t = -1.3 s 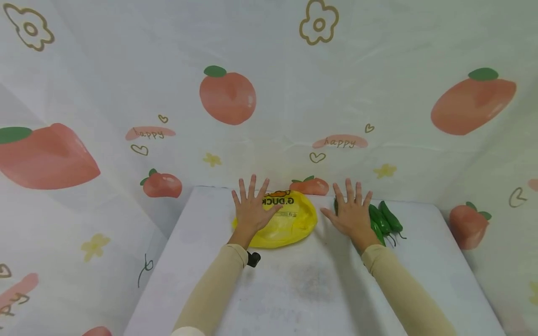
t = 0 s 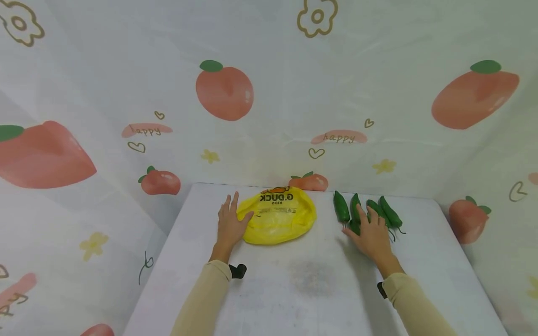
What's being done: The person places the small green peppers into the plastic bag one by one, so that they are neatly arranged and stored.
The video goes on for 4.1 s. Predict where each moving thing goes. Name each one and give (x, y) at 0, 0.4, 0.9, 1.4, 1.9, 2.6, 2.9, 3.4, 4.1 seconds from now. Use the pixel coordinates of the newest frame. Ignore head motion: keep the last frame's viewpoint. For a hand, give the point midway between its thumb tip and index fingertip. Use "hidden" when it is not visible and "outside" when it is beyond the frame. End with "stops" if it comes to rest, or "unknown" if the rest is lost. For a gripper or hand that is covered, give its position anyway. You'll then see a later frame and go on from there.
small green pepper: (354, 227) (354, 227) (357, 233) (357, 234) (359, 232) (357, 225) (353, 221) (345, 216) (330, 206)
left hand: (241, 203) (234, 211) (232, 215) (233, 218) stops
right hand: (351, 219) (354, 227) (357, 235) (357, 236) (358, 234) (355, 225) (351, 219) (343, 211) (328, 202)

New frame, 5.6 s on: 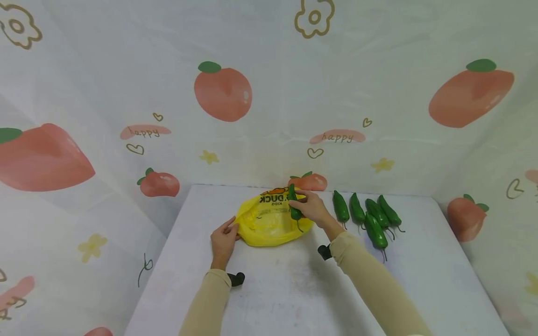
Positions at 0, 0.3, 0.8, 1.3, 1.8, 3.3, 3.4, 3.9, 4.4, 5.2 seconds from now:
small green pepper: (294, 203) (289, 204) (280, 207) (270, 210) (268, 215) (263, 218) stops
right hand: (290, 197) (285, 199) (277, 201) (267, 206) (265, 210) (264, 203) (264, 202) (267, 202) (274, 203) (296, 201)

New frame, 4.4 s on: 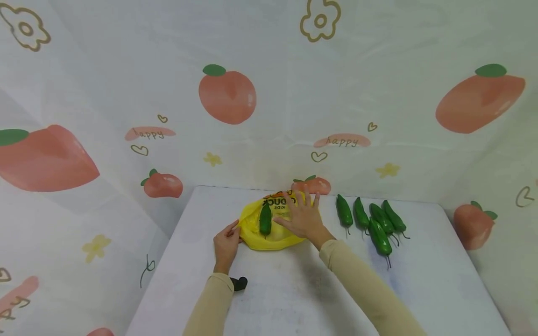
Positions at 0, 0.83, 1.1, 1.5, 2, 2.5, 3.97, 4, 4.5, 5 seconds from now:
right hand: (277, 206) (299, 204) (307, 205) (320, 206) (332, 205) (336, 207) (343, 209) (343, 209) (342, 206) (340, 202)

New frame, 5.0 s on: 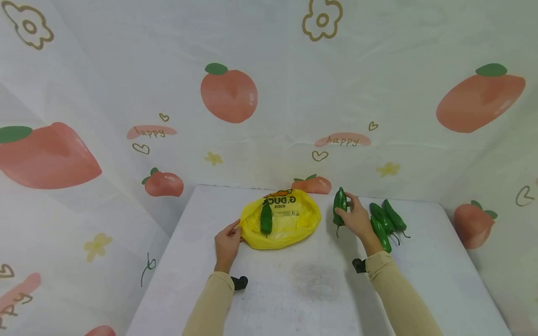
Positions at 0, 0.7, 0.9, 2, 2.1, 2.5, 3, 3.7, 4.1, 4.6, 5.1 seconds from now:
small green pepper: (340, 206) (334, 204) (331, 203) (309, 202) (307, 203) (299, 205) (290, 207) (284, 211) (280, 214) (279, 217) (276, 218)
right hand: (340, 201) (333, 197) (329, 195) (307, 193) (305, 194) (296, 197) (289, 199) (284, 204) (279, 208) (277, 211) (275, 214)

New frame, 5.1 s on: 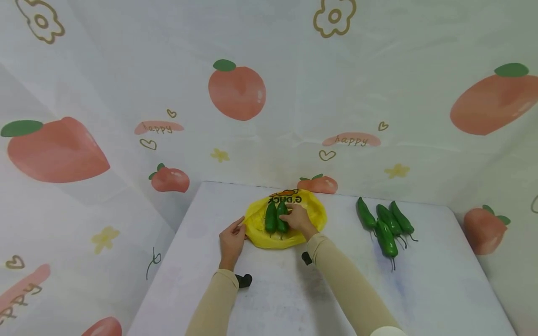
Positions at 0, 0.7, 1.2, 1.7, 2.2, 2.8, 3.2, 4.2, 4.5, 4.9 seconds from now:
right hand: (280, 213) (280, 213) (280, 207) (283, 202) (286, 202) (297, 203) (306, 203) (333, 205) (341, 206) (349, 206)

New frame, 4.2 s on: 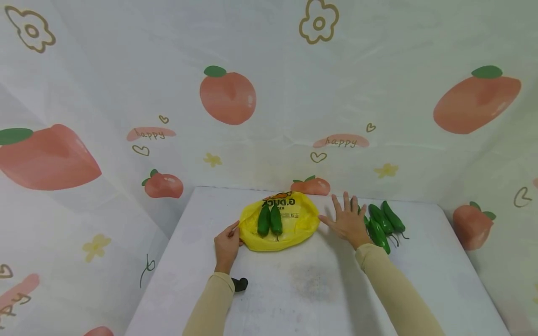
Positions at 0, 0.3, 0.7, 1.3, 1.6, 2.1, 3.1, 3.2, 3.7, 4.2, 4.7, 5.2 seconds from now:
small green pepper: (357, 213) (357, 213) (357, 213) (355, 209) (353, 211) (352, 216) (346, 223) (344, 223) (341, 217) (333, 215) (327, 213) (317, 210)
right hand: (326, 206) (333, 207) (342, 207) (348, 210) (351, 213) (352, 217) (348, 214) (347, 213) (343, 207) (334, 204) (329, 203) (320, 200)

